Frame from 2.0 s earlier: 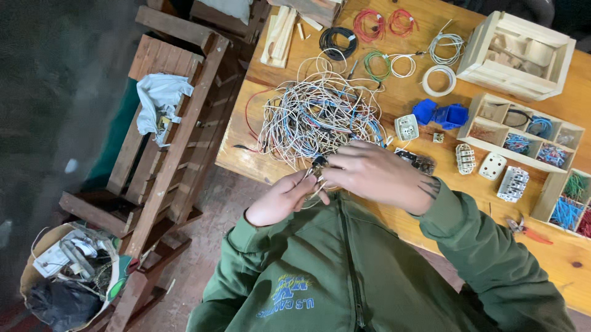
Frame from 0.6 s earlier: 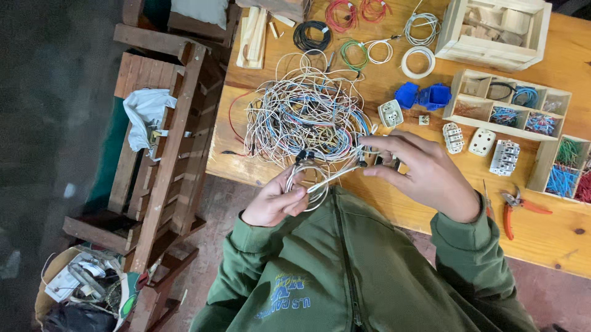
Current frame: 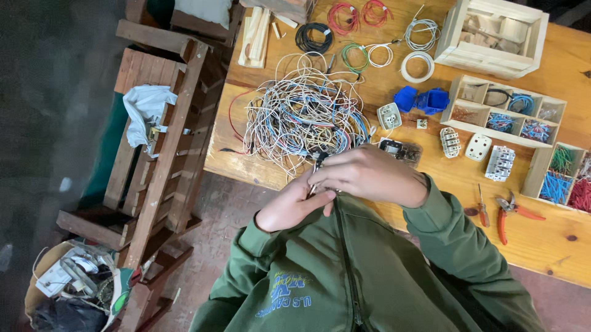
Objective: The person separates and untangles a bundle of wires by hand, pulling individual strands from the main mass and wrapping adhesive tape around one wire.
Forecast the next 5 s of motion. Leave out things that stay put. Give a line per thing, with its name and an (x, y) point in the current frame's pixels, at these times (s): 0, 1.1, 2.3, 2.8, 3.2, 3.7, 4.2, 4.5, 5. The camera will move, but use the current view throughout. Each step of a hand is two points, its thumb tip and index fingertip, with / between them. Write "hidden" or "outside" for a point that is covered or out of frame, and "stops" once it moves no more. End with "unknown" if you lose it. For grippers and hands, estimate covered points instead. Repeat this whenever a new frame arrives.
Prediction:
white cable with black connectors: (319, 177) (333, 177) (330, 182) (299, 181) (312, 185) (327, 188) (328, 185) (335, 190) (339, 183)
left hand: (325, 191)/(329, 173) (317, 158)/(330, 166) (311, 162)/(317, 187) (278, 163)/(280, 185) (293, 166)/(295, 190) (312, 165)/(309, 192) (306, 165)/(297, 190) (317, 171)/(309, 196) (318, 163)/(313, 191)
right hand: (323, 185)/(311, 182) (338, 205)/(326, 204) (335, 172)/(335, 144) (364, 199)/(357, 166) (339, 165)/(342, 133) (356, 145)/(343, 144) (356, 169)/(337, 145) (355, 168)/(347, 154) (350, 171)/(334, 149)

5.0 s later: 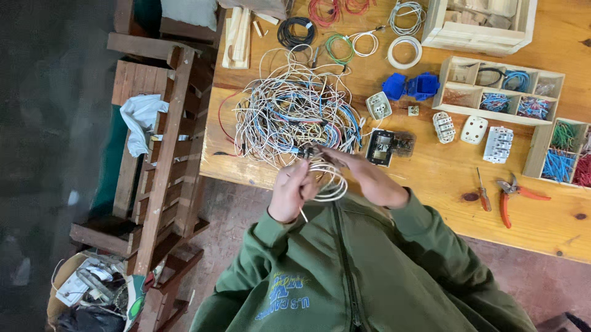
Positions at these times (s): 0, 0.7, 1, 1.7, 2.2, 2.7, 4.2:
white cable with black connectors: (323, 179) (335, 167) (339, 164) (335, 154) (336, 150) (337, 160) (347, 161)
left hand: (301, 160)/(299, 189) (309, 148)/(316, 169) (313, 155)/(321, 174) (320, 159)/(326, 169) (327, 163)/(328, 162) (310, 158)/(323, 177) (318, 159)/(330, 174)
right hand: (330, 166)/(315, 145) (338, 170)/(327, 141) (336, 171)/(339, 129) (335, 165)/(343, 167) (349, 164)/(346, 172) (363, 161)/(354, 154) (358, 171)/(352, 168)

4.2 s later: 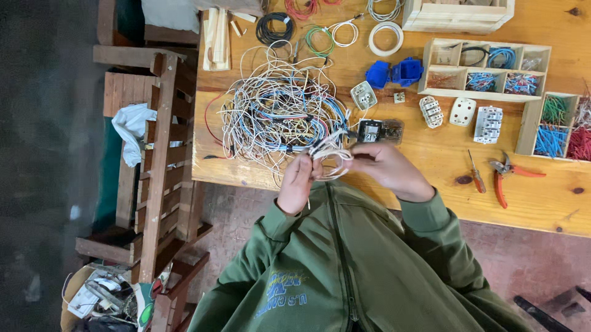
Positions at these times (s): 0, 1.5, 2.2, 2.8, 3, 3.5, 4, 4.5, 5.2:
white cable with black connectors: (331, 157) (334, 150) (314, 137) (317, 146) (322, 142) (332, 176) (307, 181) (297, 173) (277, 170)
left hand: (301, 158)/(315, 171) (321, 150)/(325, 162) (296, 134)/(308, 139) (310, 142)/(313, 134) (319, 137)/(326, 130) (339, 176)/(329, 142) (300, 157)/(299, 175) (282, 150)/(281, 169) (249, 151)/(261, 176)
right hand: (342, 166)/(337, 164) (343, 160)/(347, 140) (326, 161)/(334, 164) (335, 169)/(332, 160) (337, 162)/(328, 149) (343, 162)/(334, 151) (372, 161)/(375, 156) (377, 175)/(377, 171) (320, 152)/(307, 142)

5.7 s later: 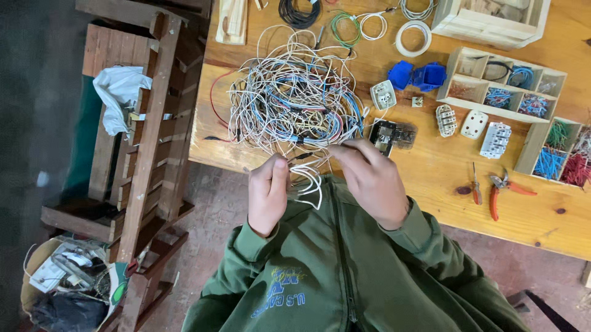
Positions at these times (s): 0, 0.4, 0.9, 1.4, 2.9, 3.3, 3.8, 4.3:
white cable with black connectors: (306, 180) (310, 175) (318, 178) (320, 169) (364, 190) (358, 169) (360, 154) (344, 160)
left hand: (276, 157)/(285, 186) (281, 151)/(287, 179) (298, 153)/(297, 175) (303, 148)/(305, 169) (350, 181)/(350, 194) (371, 178)/(356, 161) (361, 154)/(361, 144) (348, 143)/(351, 147)
right hand: (341, 154)/(328, 152) (339, 159)/(335, 153) (356, 173)/(345, 166) (376, 163)/(374, 143) (376, 189)/(367, 177) (370, 177)/(366, 176) (363, 163)/(370, 154) (364, 130)/(367, 120)

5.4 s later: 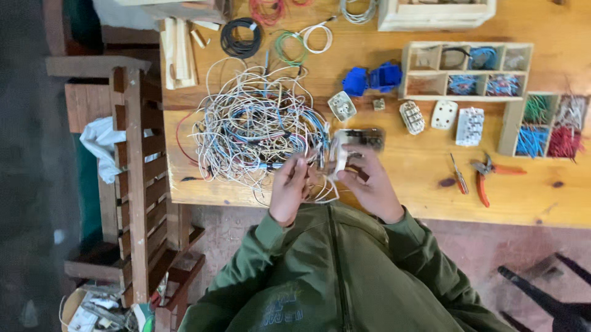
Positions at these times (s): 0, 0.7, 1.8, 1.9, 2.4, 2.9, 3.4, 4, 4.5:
white cable with black connectors: (320, 186) (325, 228) (296, 225) (293, 226) (289, 228) (289, 228) (292, 225) (293, 220) (297, 218)
roll of white masking tape: (338, 159) (332, 203) (314, 210) (313, 209) (311, 212) (308, 210) (309, 208) (308, 200) (310, 201)
left hand: (300, 161)/(314, 150) (321, 203)/(322, 212) (298, 204)/(295, 208) (297, 204)/(292, 209) (291, 206)/(288, 210) (289, 204)/(290, 209) (286, 200)/(291, 205) (286, 194)/(293, 199) (296, 194)/(299, 194)
right hand: (338, 173)/(344, 143) (336, 206)/(343, 200) (334, 223)/(335, 204) (334, 218)/(337, 205) (342, 213)/(348, 212) (328, 218)/(330, 209) (330, 209)/(337, 210) (334, 192)/(336, 203) (331, 201)/(328, 199)

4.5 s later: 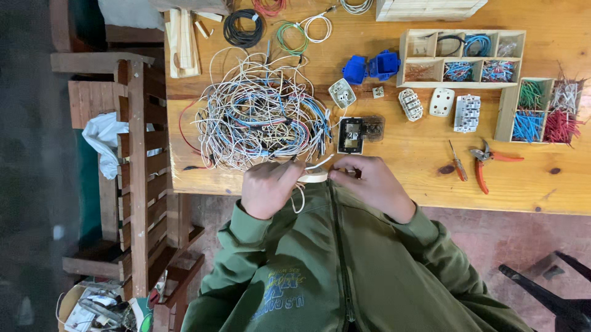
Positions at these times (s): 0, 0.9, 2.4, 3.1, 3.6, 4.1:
white cable with black connectors: (299, 191) (320, 213) (318, 215) (314, 205) (303, 195) (304, 200)
roll of white masking tape: (311, 176) (336, 204) (334, 207) (337, 217) (334, 213) (325, 207)
left hand: (297, 167)/(301, 168) (319, 190)/(323, 190) (318, 197)/(321, 201) (322, 213)/(323, 217) (336, 222)/(322, 221) (332, 216)/(322, 218)
right hand: (332, 173)/(329, 173) (358, 204)/(359, 209) (355, 214)/(356, 212) (360, 223)/(359, 221) (358, 219)/(357, 214) (363, 228)/(368, 230)

